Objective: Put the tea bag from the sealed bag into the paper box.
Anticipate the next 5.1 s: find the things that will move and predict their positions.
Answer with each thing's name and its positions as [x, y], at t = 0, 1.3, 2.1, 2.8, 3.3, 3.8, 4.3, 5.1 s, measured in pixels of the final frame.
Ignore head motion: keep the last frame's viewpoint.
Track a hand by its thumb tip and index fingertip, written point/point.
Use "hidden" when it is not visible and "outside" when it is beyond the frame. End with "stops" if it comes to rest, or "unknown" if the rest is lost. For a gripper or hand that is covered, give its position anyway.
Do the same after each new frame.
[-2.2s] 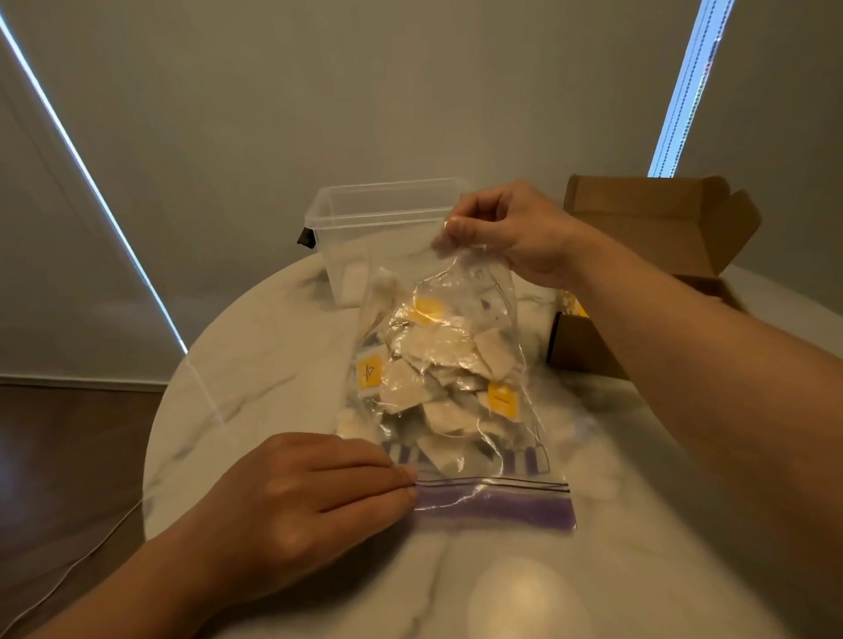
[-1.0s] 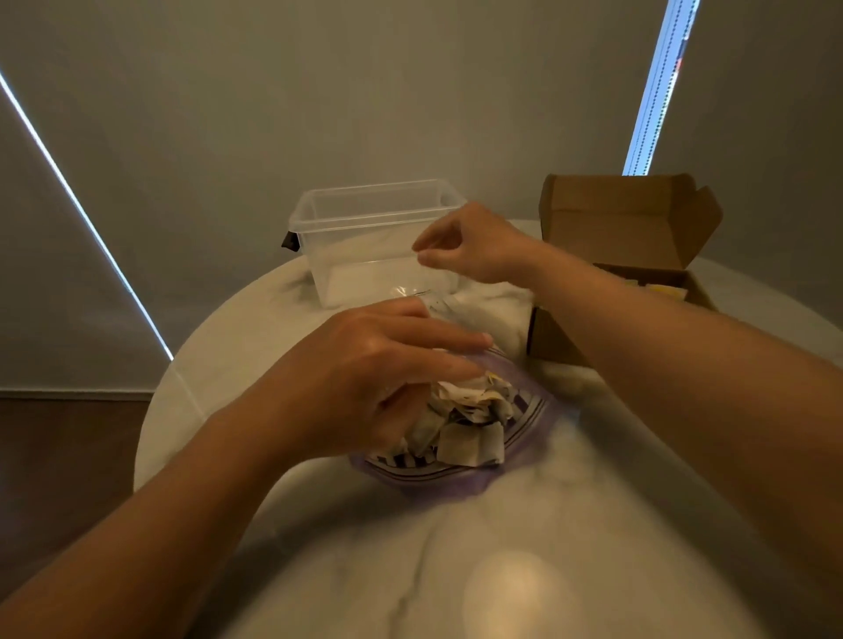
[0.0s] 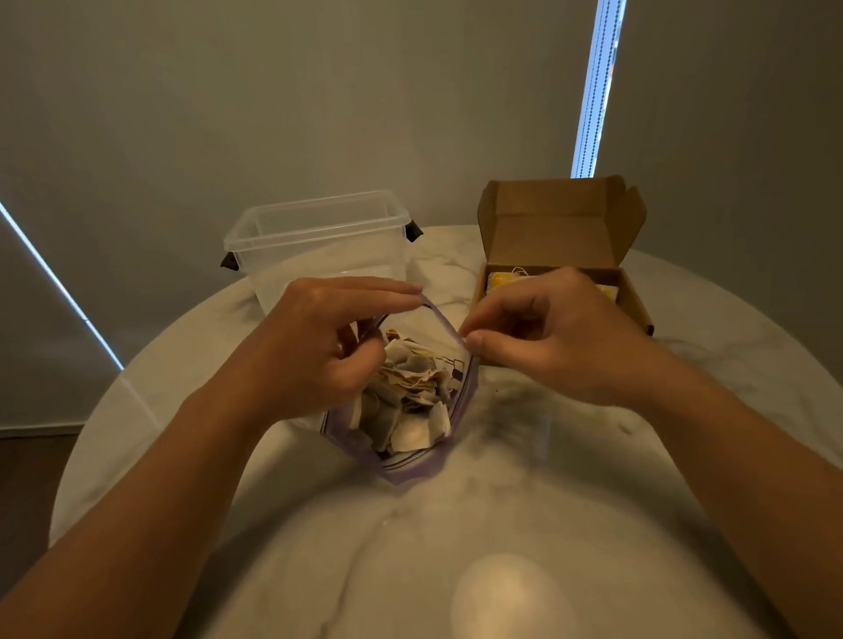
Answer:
clear zip bag with purple seal: [400, 393] [392, 397] [400, 395] [404, 399] [402, 399] [385, 410] [392, 407] [404, 401]
tea bag with yellow tag: hidden [399, 358] [575, 253] [590, 280] [607, 309] stops
tea bag with yellow tag: hidden hidden hidden hidden hidden hidden [418, 373] [583, 277]
left hand: [374, 333]/[427, 300] [358, 350]/[411, 295] [365, 354]/[418, 305] [381, 381]/[424, 313] [383, 378]/[422, 311] stops
right hand: [466, 338]/[454, 329] [416, 344]/[410, 338] [602, 229]/[599, 223] [607, 256]/[603, 252] [596, 260]/[594, 250] [409, 385]/[387, 362] [430, 355]/[414, 347] [596, 258]/[590, 252]

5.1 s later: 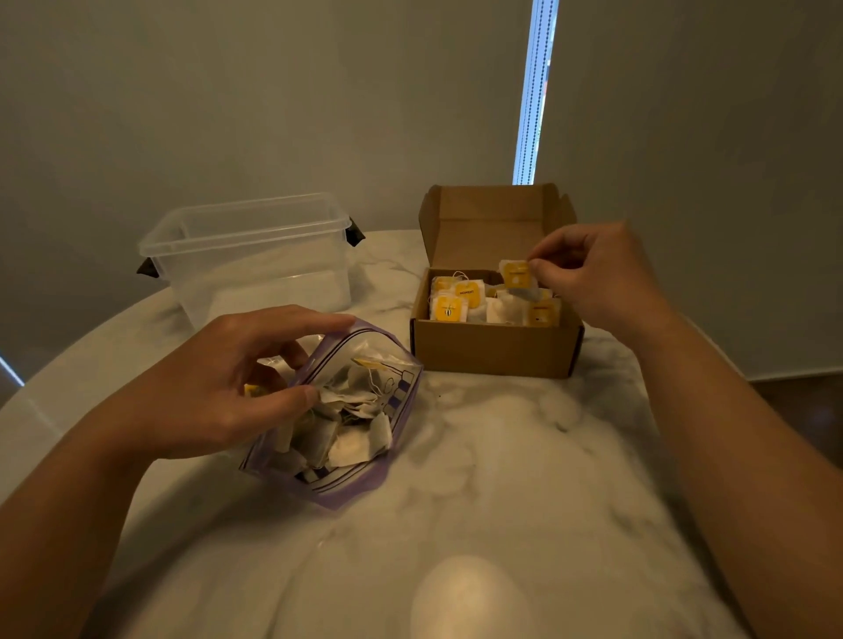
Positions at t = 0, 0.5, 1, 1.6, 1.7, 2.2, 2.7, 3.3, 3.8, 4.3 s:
clear zip bag with purple seal: [336, 415] [336, 414] [329, 414] [308, 427] [308, 426] [330, 415] [336, 415] [338, 414] [324, 419] [323, 422]
tea bag with yellow tag: [518, 281] [511, 308] [501, 307] [501, 307] [501, 307] hidden hidden hidden hidden hidden
tea bag with yellow tag: hidden hidden hidden hidden hidden [415, 347] [504, 288] [509, 308] stops
right hand: [531, 262]/[525, 256] [523, 281]/[524, 272] [379, 368]/[369, 348] [315, 401]/[326, 389] [320, 398]/[327, 383] [426, 306]/[415, 309] [519, 260]/[513, 261] [514, 266]/[513, 264] [348, 405]/[337, 378] [360, 382]/[354, 377]

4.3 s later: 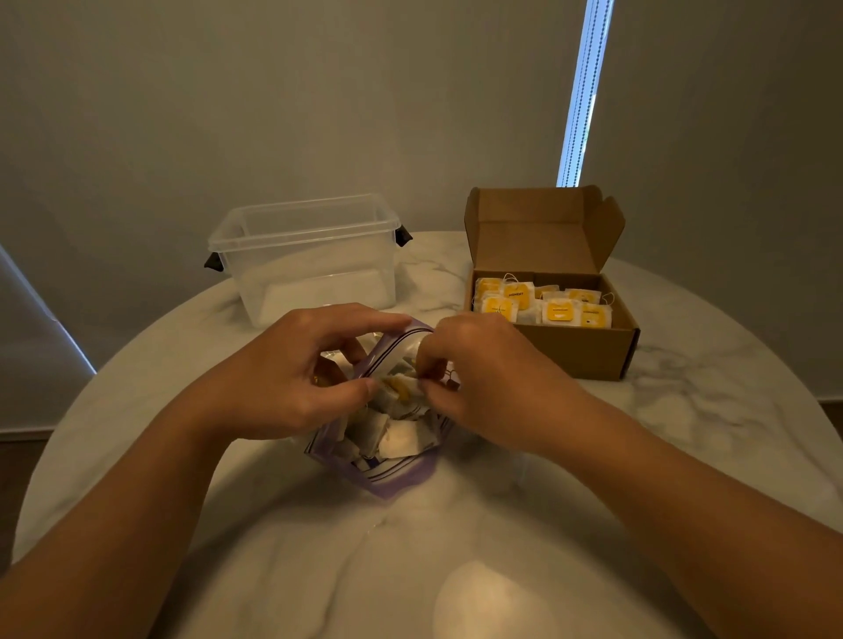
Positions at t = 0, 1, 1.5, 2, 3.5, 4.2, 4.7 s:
tea bag with yellow tag: hidden hidden [539, 297] [597, 300] [601, 314] stops
tea bag with yellow tag: hidden hidden hidden hidden [424, 382] [532, 294] [537, 306]
right hand: [414, 378]/[407, 372] [393, 393]/[385, 367] [544, 282]/[525, 249] [600, 279]/[592, 272] [422, 366]/[402, 346] [543, 268]/[536, 254] [542, 297]/[523, 271]

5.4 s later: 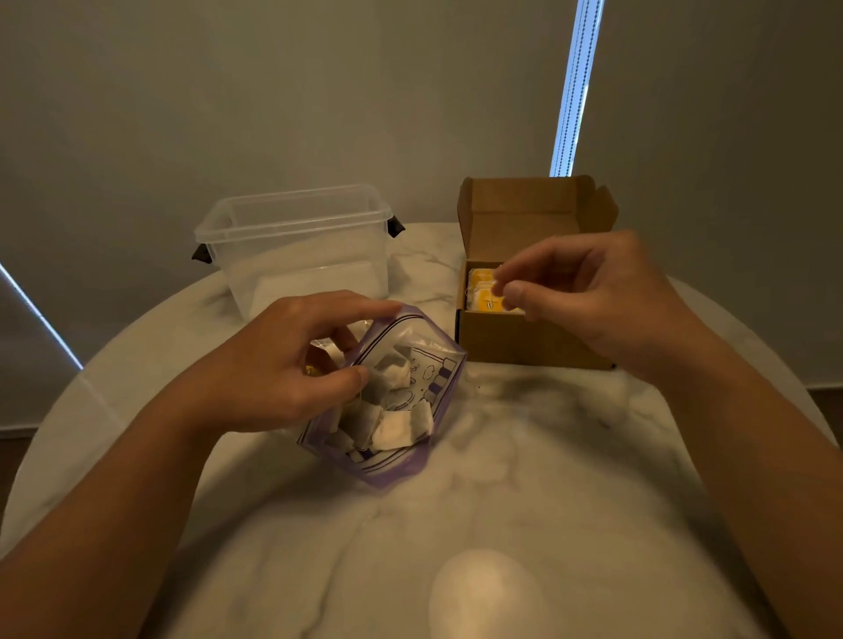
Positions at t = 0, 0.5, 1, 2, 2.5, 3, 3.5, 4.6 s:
clear zip bag with purple seal: [385, 397] [362, 401] [361, 400] [385, 396] [384, 394] [371, 393] [356, 376] [384, 386]
tea bag with yellow tag: [402, 426] hidden hidden [506, 292] stops
left hand: [368, 366]/[406, 301] [367, 369]/[407, 303] [369, 369]/[408, 303] [367, 367]/[405, 307] [363, 365]/[404, 303] [345, 353]/[397, 296] [347, 349]/[401, 284] [352, 347]/[403, 290]
right hand: [505, 291]/[498, 274] [350, 441]/[362, 411] [372, 427]/[360, 395] [513, 266]/[508, 264] [527, 272]/[522, 266] [413, 364]/[403, 354] [331, 394]/[339, 402] [621, 219]/[599, 227]

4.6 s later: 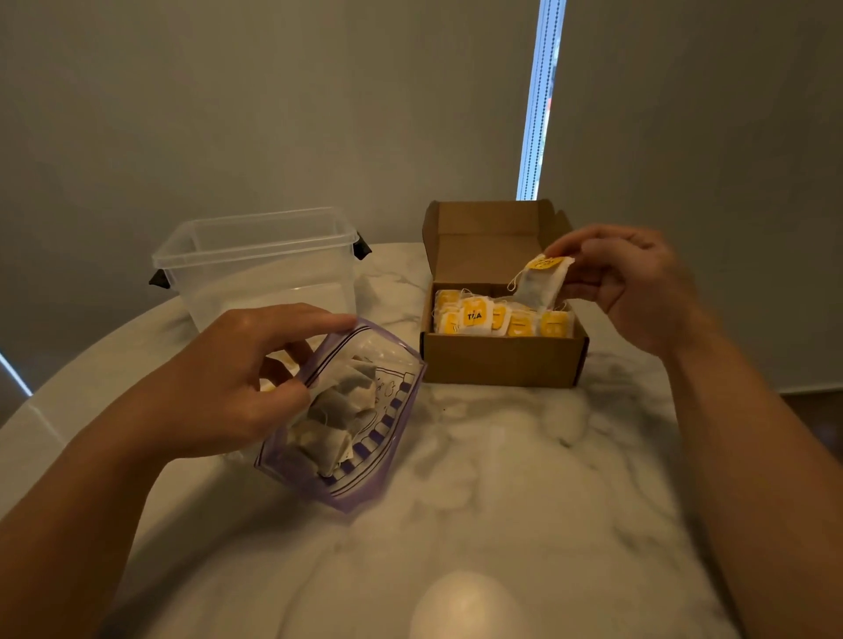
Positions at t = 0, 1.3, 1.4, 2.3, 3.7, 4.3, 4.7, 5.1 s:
clear zip bag with purple seal: [342, 415] [331, 419] [325, 418] [328, 409] [344, 406] [341, 400] [318, 408] [317, 399]
tea bag with yellow tag: [541, 282] [541, 320] stops
tea bag with yellow tag: hidden hidden hidden [364, 376] [513, 292] [507, 292] stops
left hand: [308, 376]/[362, 316] [310, 373]/[358, 311] [310, 373]/[358, 309] [308, 364]/[354, 298] [309, 368]/[361, 308] [313, 353]/[370, 298] [301, 373]/[363, 309] [302, 368]/[360, 302]
right hand: [572, 245]/[552, 252] [384, 400]/[372, 380] [357, 430]/[338, 412] [367, 363]/[365, 356] [523, 282]/[523, 265] [438, 327]/[434, 317] [318, 414]/[299, 403] [285, 402]/[299, 413]

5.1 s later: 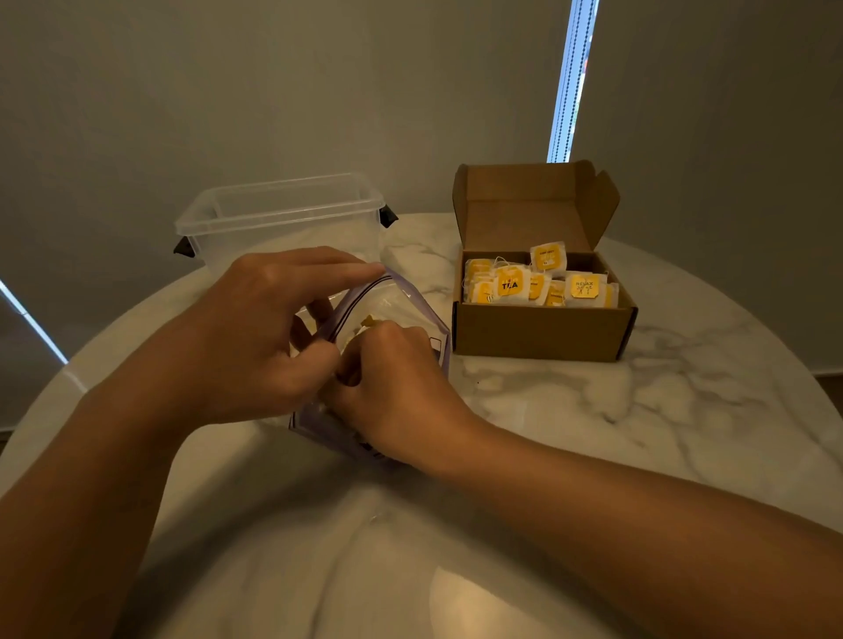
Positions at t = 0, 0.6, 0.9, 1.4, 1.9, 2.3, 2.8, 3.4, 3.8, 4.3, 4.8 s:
clear zip bag with purple seal: [353, 369] [369, 374] [364, 376] [369, 378] [365, 378] [370, 376] [381, 375] [379, 372] [376, 371] [363, 383] [363, 383]
tea bag with yellow tag: hidden [376, 385] [388, 437] [393, 450] [385, 435] [403, 372] [532, 231] [476, 283] [482, 296] stops
left hand: [337, 335]/[396, 266] [343, 332]/[400, 270] [352, 334]/[398, 275] [350, 337]/[405, 275] [352, 336]/[405, 278] [350, 336]/[406, 275] [352, 336]/[405, 274] [345, 336]/[405, 272] [341, 332]/[399, 268] [340, 353]/[402, 286] [348, 354]/[408, 292]
right hand: [316, 373]/[330, 384] [384, 384]/[382, 367] [383, 403]/[357, 368] [390, 475]/[356, 427] [384, 417]/[364, 413] [426, 347]/[401, 348] [535, 227]/[518, 209] [472, 296]/[463, 278] [491, 244]/[483, 234] [387, 391]/[367, 369] [390, 378]/[369, 348]

